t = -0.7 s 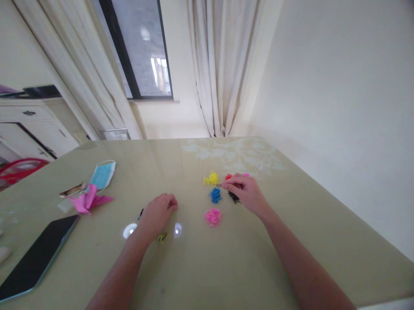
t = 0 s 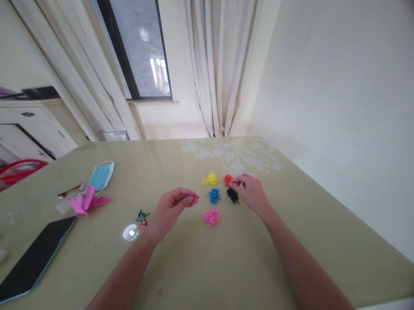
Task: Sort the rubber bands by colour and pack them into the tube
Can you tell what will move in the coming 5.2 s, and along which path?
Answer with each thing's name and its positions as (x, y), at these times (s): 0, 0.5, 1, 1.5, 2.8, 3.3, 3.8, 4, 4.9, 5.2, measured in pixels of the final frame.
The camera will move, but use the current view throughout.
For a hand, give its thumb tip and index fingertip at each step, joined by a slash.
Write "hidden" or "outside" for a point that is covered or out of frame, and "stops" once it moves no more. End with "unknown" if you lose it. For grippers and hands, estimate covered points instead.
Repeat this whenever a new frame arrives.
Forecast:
pink rubber band: (196, 199) (201, 204) (209, 197) (215, 189) hidden hidden hidden hidden hidden hidden
black rubber band: (162, 237) (162, 237) (162, 237) (158, 238) (200, 207) (216, 188) (233, 191) hidden hidden hidden
left hand: (195, 197)/(196, 196) (200, 200)/(198, 199) (189, 204)/(189, 204) (162, 233)/(164, 234) (200, 206)/(200, 207) (168, 209)/(167, 209) stops
right hand: (229, 185)/(228, 187) (202, 208)/(204, 204) (209, 197)/(207, 198) (218, 190)/(214, 192) (201, 209)/(201, 209) (221, 188)/(219, 189) (236, 188)/(235, 191) (233, 188)/(229, 188) (237, 189)/(231, 191) (238, 188)/(231, 190)

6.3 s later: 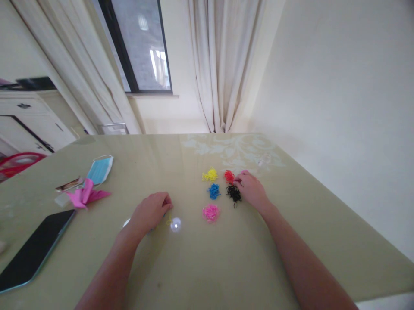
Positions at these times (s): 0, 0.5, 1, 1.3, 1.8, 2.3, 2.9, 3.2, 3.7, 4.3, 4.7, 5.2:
left hand: (168, 204)/(168, 207) (168, 204)/(168, 207) (169, 204)/(168, 208) (168, 204)/(168, 207) (169, 204)/(168, 207) (169, 204)/(168, 207) (169, 204)/(169, 207) (169, 204)/(168, 208) (170, 204)/(168, 208) (170, 204)/(169, 208) (170, 199)/(169, 203) (197, 194)/(196, 194)
right hand: (236, 181)/(235, 184) (234, 179)/(236, 184) (235, 175)/(232, 177) (228, 182)/(227, 185) (231, 176)/(231, 179) (235, 171)/(233, 173) (236, 184)/(232, 186) (237, 183)/(233, 185) (240, 183)/(234, 187) (239, 182)/(232, 184) (239, 183)/(233, 187) (204, 204)/(206, 196)

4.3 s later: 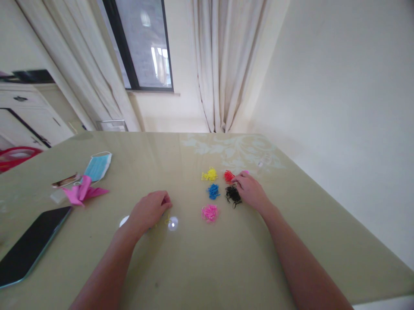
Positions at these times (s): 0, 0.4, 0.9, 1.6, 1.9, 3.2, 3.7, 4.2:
yellow rubber band: hidden hidden (195, 197) (212, 188) (217, 183) hidden hidden hidden
black rubber band: hidden hidden hidden hidden hidden (201, 196) (225, 178) hidden
left hand: (168, 203)/(167, 207) (169, 198)/(168, 201) (196, 193)/(195, 193) (171, 197)/(171, 198) (162, 211)/(163, 211) (197, 196)/(197, 197) (167, 215)/(167, 215) (176, 198)/(173, 201)
right hand: (238, 183)/(231, 184) (238, 184)/(232, 188) (203, 204)/(206, 196) (217, 187)/(215, 188) (221, 184)/(219, 185) (208, 194)/(203, 195) (232, 177)/(227, 184) unknown

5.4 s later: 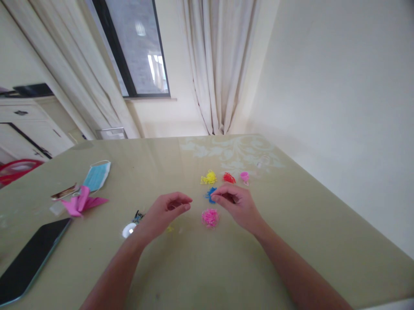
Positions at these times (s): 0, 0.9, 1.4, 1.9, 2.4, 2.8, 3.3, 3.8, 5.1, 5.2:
yellow rubber band: hidden hidden (198, 210) (215, 190) (215, 176) hidden hidden hidden hidden hidden
yellow rubber band: (170, 228) (170, 228) (170, 231) (170, 233) (184, 219) (196, 207) (215, 187) (215, 181) hidden hidden
black rubber band: hidden hidden hidden hidden hidden hidden hidden hidden (197, 198) (205, 191)
left hand: (191, 206)/(191, 205) (181, 207)/(178, 213) (198, 213)/(195, 210) (169, 230)/(169, 231) (180, 203)/(179, 206) (196, 208)/(196, 207) (155, 208)/(156, 206) (154, 218)/(156, 218) (189, 196)/(190, 198) (180, 196)/(180, 198)
right hand: (212, 196)/(211, 199) (216, 191)/(213, 193) (202, 209)/(200, 211) (219, 190)/(218, 193) (217, 173)/(215, 177) (198, 207)/(197, 203) (218, 184)/(216, 187) (219, 180)/(217, 182) (203, 200)/(201, 202) (208, 195)/(206, 197)

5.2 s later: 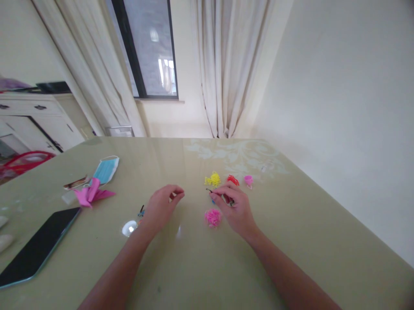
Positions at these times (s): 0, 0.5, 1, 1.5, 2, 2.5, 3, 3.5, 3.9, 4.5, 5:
black rubber band: (209, 190) (220, 186) (236, 193) hidden hidden hidden hidden hidden hidden hidden hidden
yellow rubber band: hidden hidden hidden (203, 205) (212, 192) (221, 179) hidden hidden hidden hidden hidden
blue rubber band: hidden (176, 200) (176, 200) (176, 200) (176, 200) (189, 202) (204, 203) (217, 191) (219, 194) hidden hidden
left hand: (184, 194)/(183, 196) (168, 199)/(169, 200) (176, 190)/(177, 190) (204, 204)/(200, 202) (173, 198)/(173, 196) (187, 199)/(188, 201) (205, 208)/(207, 209) (158, 199)/(155, 198) (152, 204)/(155, 207) (179, 190)/(179, 192) (203, 203)/(200, 205)
right hand: (212, 195)/(210, 196) (223, 188)/(220, 189) (240, 190)/(238, 194) (207, 205)/(204, 205) (219, 193)/(216, 196) (224, 180)/(220, 180) (207, 205)/(203, 203) (220, 191)/(219, 191) (221, 192)/(219, 194) (215, 196)/(214, 199) (204, 208)/(203, 209)

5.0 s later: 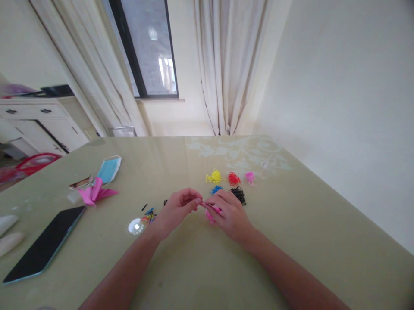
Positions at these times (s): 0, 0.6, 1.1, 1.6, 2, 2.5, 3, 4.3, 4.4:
blue rubber band: (202, 202) (211, 193) (212, 196) hidden hidden hidden hidden hidden hidden
black rubber band: hidden hidden hidden (179, 196) (205, 203) (215, 189) (228, 181) hidden hidden
black rubber band: hidden hidden hidden (185, 202) hidden hidden hidden (210, 199) (218, 190)
left hand: (204, 200)/(201, 202) (168, 197)/(168, 197) (168, 195)/(168, 199) (180, 192)/(180, 194) (205, 202)/(203, 203) (195, 194)/(194, 197) (185, 202)/(188, 205) (196, 198)/(195, 202) (180, 199)/(178, 200)
right hand: (205, 205)/(205, 206) (215, 195)/(213, 198) (214, 199)/(213, 202) (214, 204)/(211, 206) (207, 205)/(206, 205) (220, 190)/(218, 191) (235, 180)/(232, 183) (215, 197)/(211, 197) (220, 192)/(216, 192)

